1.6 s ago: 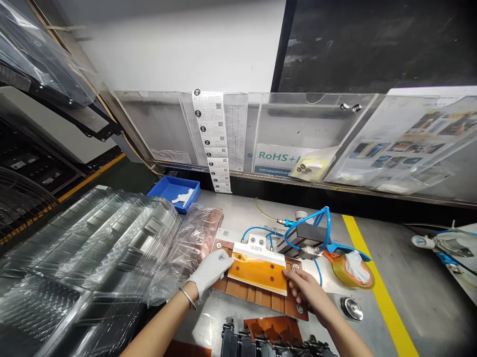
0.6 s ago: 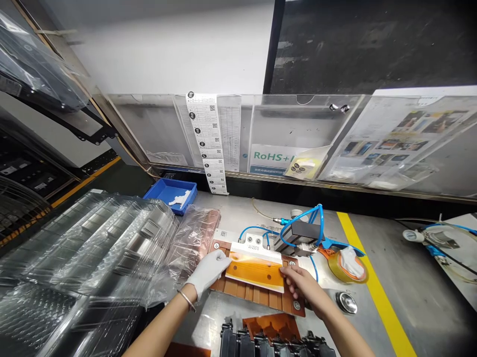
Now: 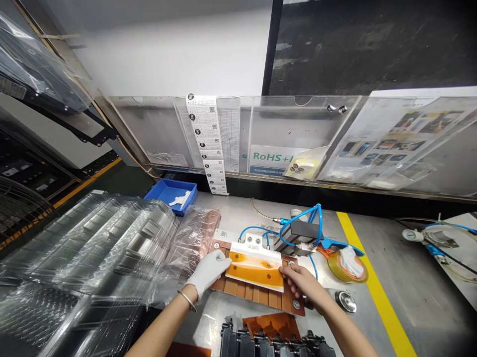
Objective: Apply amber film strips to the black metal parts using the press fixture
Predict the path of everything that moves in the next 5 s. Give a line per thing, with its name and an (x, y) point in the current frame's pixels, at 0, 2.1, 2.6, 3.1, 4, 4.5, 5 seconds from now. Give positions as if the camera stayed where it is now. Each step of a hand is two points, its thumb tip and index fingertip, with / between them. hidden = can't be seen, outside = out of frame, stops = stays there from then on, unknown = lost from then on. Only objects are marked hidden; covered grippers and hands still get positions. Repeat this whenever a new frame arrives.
black metal part with shiny panel: hidden (251, 322) (254, 296) (256, 273) (255, 285) (255, 320) outside
left hand: (229, 259)/(221, 264) (250, 332)/(235, 304) unknown

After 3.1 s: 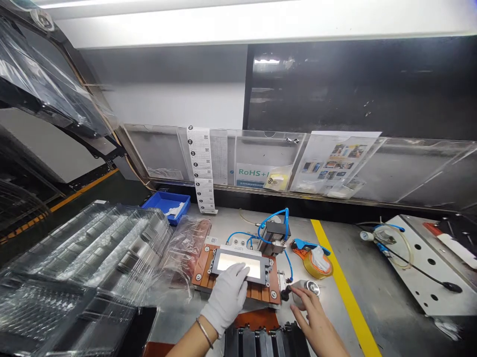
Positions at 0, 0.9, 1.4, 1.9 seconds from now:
black metal part with shiny panel: (240, 266) (239, 278) (238, 301) (235, 338)
left hand: (247, 289)/(248, 270) (216, 270)/(215, 271) unknown

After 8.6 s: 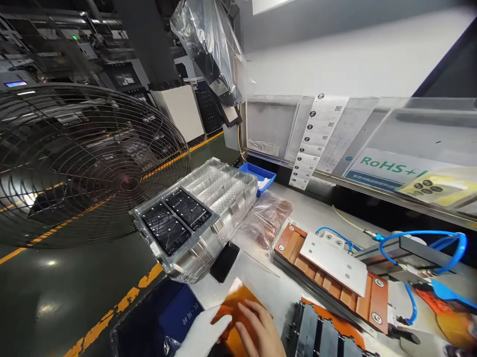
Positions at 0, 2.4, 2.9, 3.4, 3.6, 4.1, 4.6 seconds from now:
amber film strip: (242, 315) hidden (297, 315) (347, 305) (382, 299) (329, 344) (340, 297)
clear backing sheet with amber strips: (235, 322) hidden hidden (257, 321) (244, 316) (273, 321) hidden

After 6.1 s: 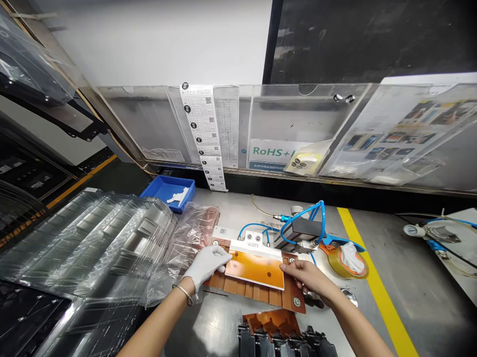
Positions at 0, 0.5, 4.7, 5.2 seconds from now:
black metal part with shiny panel: hidden hidden (255, 310) outside
valve lever with black knob: hidden (309, 300) (315, 315) (315, 315)
left hand: (231, 255)/(225, 259) (231, 257)/(225, 260) (223, 295)/(218, 288) (178, 354)/(183, 325)
right hand: (278, 264)/(290, 274) (318, 308)/(314, 308) (305, 335)/(287, 322) unknown

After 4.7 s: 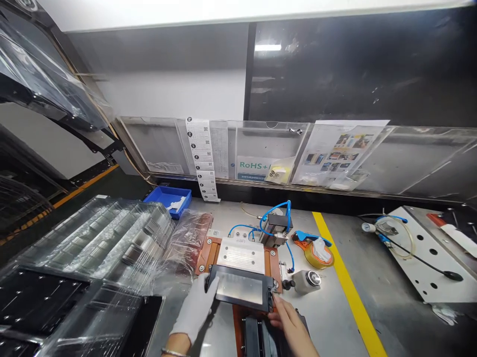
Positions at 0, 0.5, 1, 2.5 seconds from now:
black metal part with shiny panel: (241, 289) (228, 339) (235, 334) (220, 343)
left hand: (216, 277)/(211, 276) (178, 322)/(184, 296) (185, 325)/(200, 317) outside

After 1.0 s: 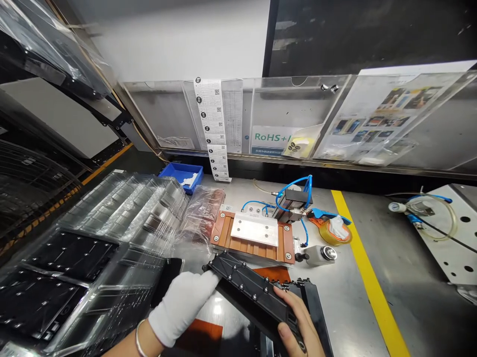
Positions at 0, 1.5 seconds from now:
black metal part with shiny panel: (250, 295) (235, 299)
left hand: (203, 283)/(216, 278) (242, 323)/(245, 312)
right hand: (280, 319)/(275, 292) (263, 309)/(258, 294)

